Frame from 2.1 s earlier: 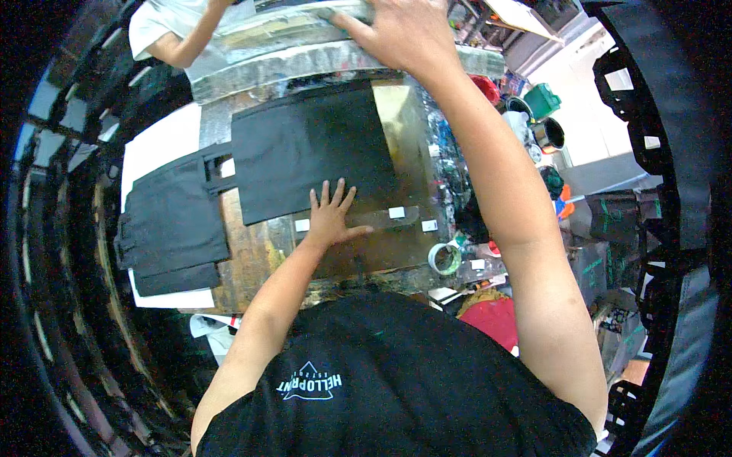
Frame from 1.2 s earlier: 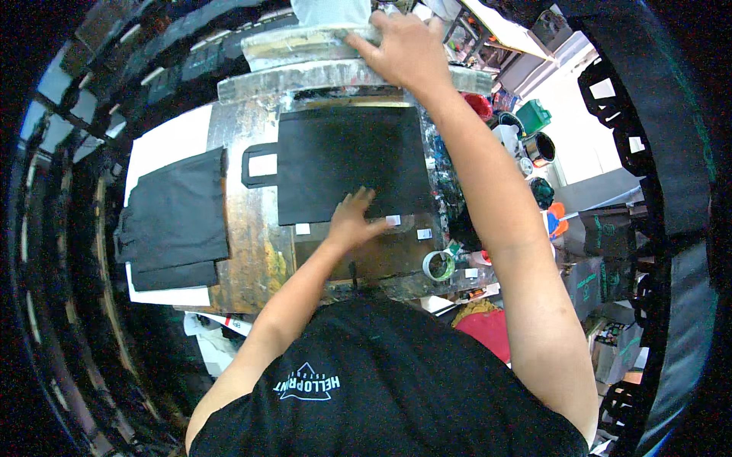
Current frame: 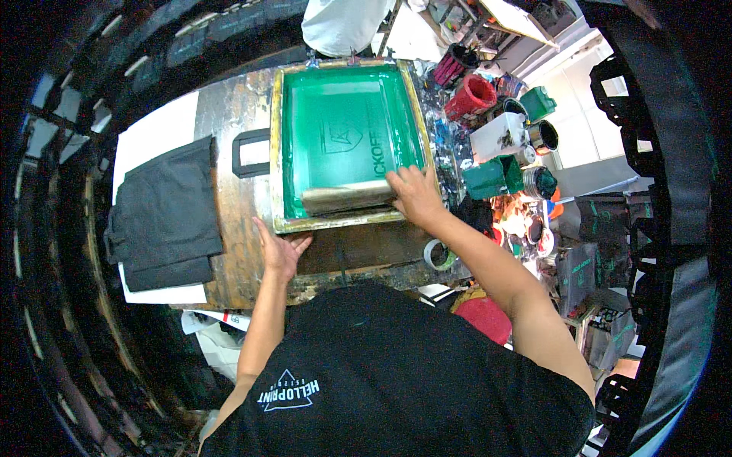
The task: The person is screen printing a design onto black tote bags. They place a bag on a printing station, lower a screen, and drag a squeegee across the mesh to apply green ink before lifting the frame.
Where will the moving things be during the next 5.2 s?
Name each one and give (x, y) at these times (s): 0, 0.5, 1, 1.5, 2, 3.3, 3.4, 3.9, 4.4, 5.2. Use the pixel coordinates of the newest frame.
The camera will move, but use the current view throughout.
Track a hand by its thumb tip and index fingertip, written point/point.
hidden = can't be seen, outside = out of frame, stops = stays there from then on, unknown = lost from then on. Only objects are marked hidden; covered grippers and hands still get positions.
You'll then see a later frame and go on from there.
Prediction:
wooden squeegee: (355, 197) (359, 145) (341, 100) (329, 76) (335, 71) (341, 158) (342, 173) (344, 194) (346, 210) (333, 126)
screen printing frame with green ink: (349, 139) (351, 136) (348, 133) (348, 143) (347, 136) (349, 137) (349, 137) (349, 137) (348, 139) (352, 110)
left hand: (252, 218)/(280, 214) (251, 220)/(284, 217) (250, 227)/(286, 225) (261, 225)/(291, 242) (283, 207)/(301, 238) (331, 167)/(309, 161) (332, 183)/(311, 177) (335, 206)/(314, 190) (298, 243)/(277, 212) (261, 165)/(229, 149)
right hand: (398, 203)/(388, 177) (400, 143)/(384, 120) (371, 88)/(357, 71) (367, 78)/(354, 56) (372, 72)/(361, 53) (373, 159)/(366, 150) (374, 175)/(368, 164) (378, 199)/(368, 184) (379, 221)/(367, 205) (362, 138)/(381, 103)

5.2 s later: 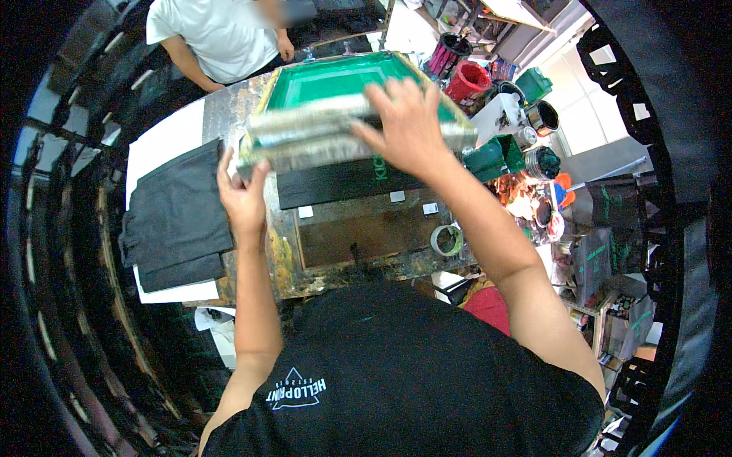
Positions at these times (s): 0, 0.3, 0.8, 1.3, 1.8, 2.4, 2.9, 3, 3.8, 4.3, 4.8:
wooden squeegee: (326, 117) (315, 39) (305, 24) (306, 31) (308, 23) (307, 19) (308, 22) (303, 26) (310, 21) (314, 16) (311, 13)
screen printing frame with green ink: (343, 101) (340, 72) (337, 59) (326, 62) (328, 56) (321, 53) (331, 51) (324, 55) (320, 54) (330, 46) (326, 44)
black tote bag: (343, 183) (343, 183) (351, 143) (257, 146) (231, 150) stops
black tote bag: (181, 203) (181, 203) (181, 203) (181, 203) (181, 203) (181, 203) (181, 203) (181, 203) (179, 209) (170, 196) (301, 147)
left hand: (263, 160)/(234, 147) (258, 117)/(216, 113) (296, 190)/(280, 186) (174, 178)/(165, 181) (217, 238)/(193, 237) (233, 240)/(211, 236) (235, 232)/(207, 232) (230, 235)/(200, 236) (228, 228)/(215, 224) (197, 197)/(191, 193) (380, 178)/(361, 153)
right hand: (354, 125)/(370, 91) (332, 35)/(366, 18) (332, 17)/(365, 5) (328, 29)/(360, 17) (340, 18)/(369, 5) (342, 14)/(368, 1) (335, 18)/(360, 0) (332, 23)/(357, 6) (346, 14)/(372, 3) (341, 11)/(369, 1) (338, 8)/outside

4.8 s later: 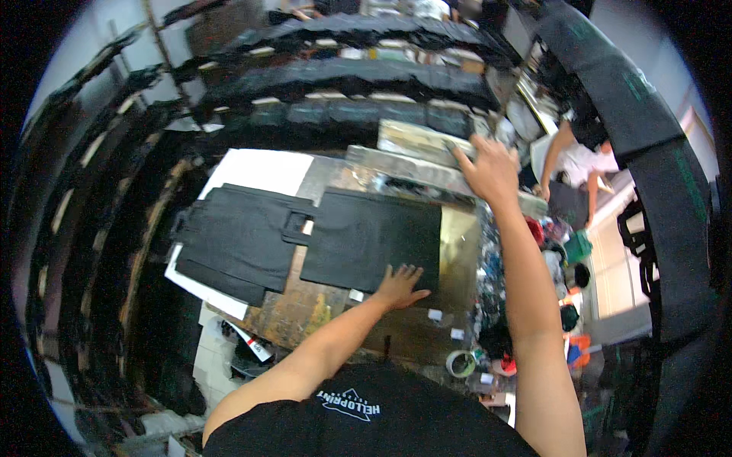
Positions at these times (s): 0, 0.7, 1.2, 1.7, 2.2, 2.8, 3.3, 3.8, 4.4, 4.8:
wooden squeegee: (435, 145) (436, 142) (432, 147) (418, 208) (411, 265) (401, 246) (423, 200) (421, 191) (420, 218) (412, 252)
screen printing frame with green ink: (435, 174) (442, 177) (441, 181) (430, 223) (416, 246) stops
black tote bag: (372, 241) (397, 253) (411, 259) (336, 228) stops
right hand: (454, 151)/(474, 145) (450, 134)/(476, 144) (450, 147)/(472, 141) (439, 222)/(458, 204) (439, 284)/(443, 259) (432, 260)/(429, 244) (446, 210)/(445, 190) (442, 207)/(438, 191) (447, 231)/(445, 221) (441, 266)/(439, 254)

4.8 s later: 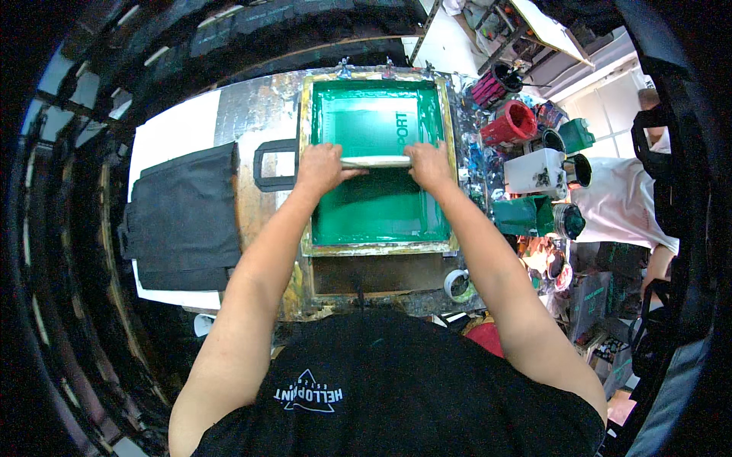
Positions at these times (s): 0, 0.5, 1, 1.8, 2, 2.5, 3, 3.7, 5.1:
wooden squeegee: (374, 162) (376, 235) (364, 224) (368, 230) (370, 212) (357, 57) (367, 27) (359, 60) (380, 61)
screen printing frame with green ink: (377, 160) (377, 160) (377, 160) (377, 160) (381, 152) (378, 97) (388, 71) (374, 92) (393, 91)
black tote bag: (274, 166) (274, 166) (274, 166) (274, 166) (274, 166) (274, 166) (366, 163) (252, 181) hidden
left hand: (362, 175)/(333, 160) (353, 241)/(336, 224) (363, 238)/(338, 208) (319, 256)/(297, 224) (310, 241)/(286, 212) (304, 186)/(267, 170) (277, 182)/(272, 183) (300, 296)/(295, 298) (206, 235)/(212, 236)
right hand: (414, 170)/(409, 156) (415, 234)/(411, 221) (388, 231)/(380, 213) (395, 241)/(383, 224) (398, 221)/(388, 199) (379, 61)/(413, 36) (378, 30)/(410, 5) (389, 70)/(421, 37) (416, 70)/(441, 40)

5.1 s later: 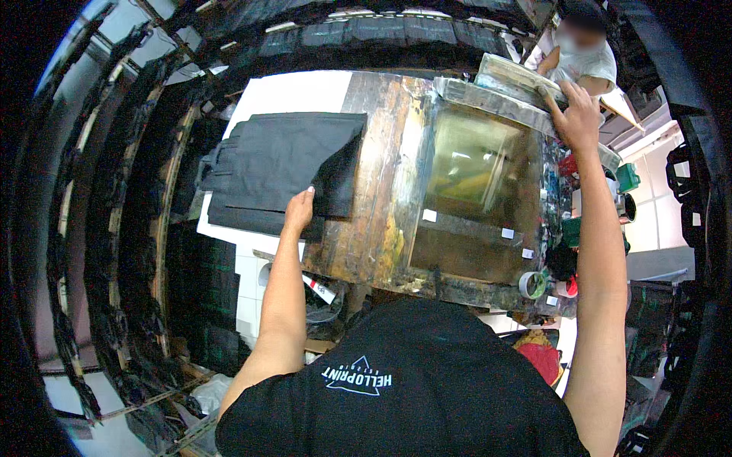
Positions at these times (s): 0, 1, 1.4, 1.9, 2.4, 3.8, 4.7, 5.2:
wooden squeegee: (524, 83) (526, 63) (528, 55) (529, 74) (500, 156) (477, 129) (485, 114) (484, 126)
screen printing frame with green ink: (515, 111) (524, 95) (533, 94) (524, 106) (502, 147) (476, 177) (487, 166) (487, 166)
black tote bag: (288, 162) (455, 160) (471, 176) (476, 176) (397, 140) stops
left hand: (311, 187)/(311, 193) (470, 240)/(466, 197) (480, 259)/(481, 218) (482, 255)/(484, 219) (418, 172)/(436, 169) (403, 207)/(412, 225) (479, 118)/(467, 96) (475, 130)/(455, 116)
right hand: (547, 95)/(560, 81) (543, 64)/(559, 65) (544, 53)/(558, 59) (543, 83)/(558, 74) (520, 174)/(530, 147) (497, 141)/(495, 123) (505, 129)/(504, 119) (507, 141)/(508, 131)

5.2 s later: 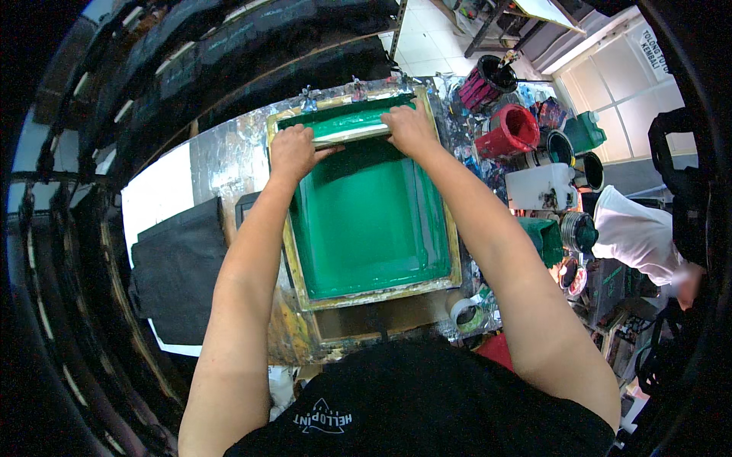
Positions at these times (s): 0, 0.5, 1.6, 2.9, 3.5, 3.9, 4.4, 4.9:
wooden squeegee: (349, 136) (368, 207) (378, 279) (354, 267) (283, 152) (250, 115) (288, 99) (324, 94)
screen printing frame with green ink: (364, 200) (364, 200) (364, 200) (362, 188) (358, 136) (339, 115) (348, 109) (373, 105)
black tote bag: (245, 206) (245, 206) (245, 206) (245, 206) (245, 206) (362, 199) (216, 218) (185, 235)
left hand: (337, 152)/(305, 144) (345, 225)/(323, 212) (350, 295)/(339, 281) (310, 299)/(270, 274) (307, 264)/(267, 254) (291, 252)/(280, 245) (151, 269)/(144, 269) (250, 294)/(223, 285)
right hand: (391, 137)/(387, 124) (409, 211)/(405, 195) (412, 281)/(409, 261) (393, 275)/(387, 249) (296, 145)/(384, 97) (261, 80)/(373, 52) (331, 90)/(373, 33) (369, 100)/(400, 48)

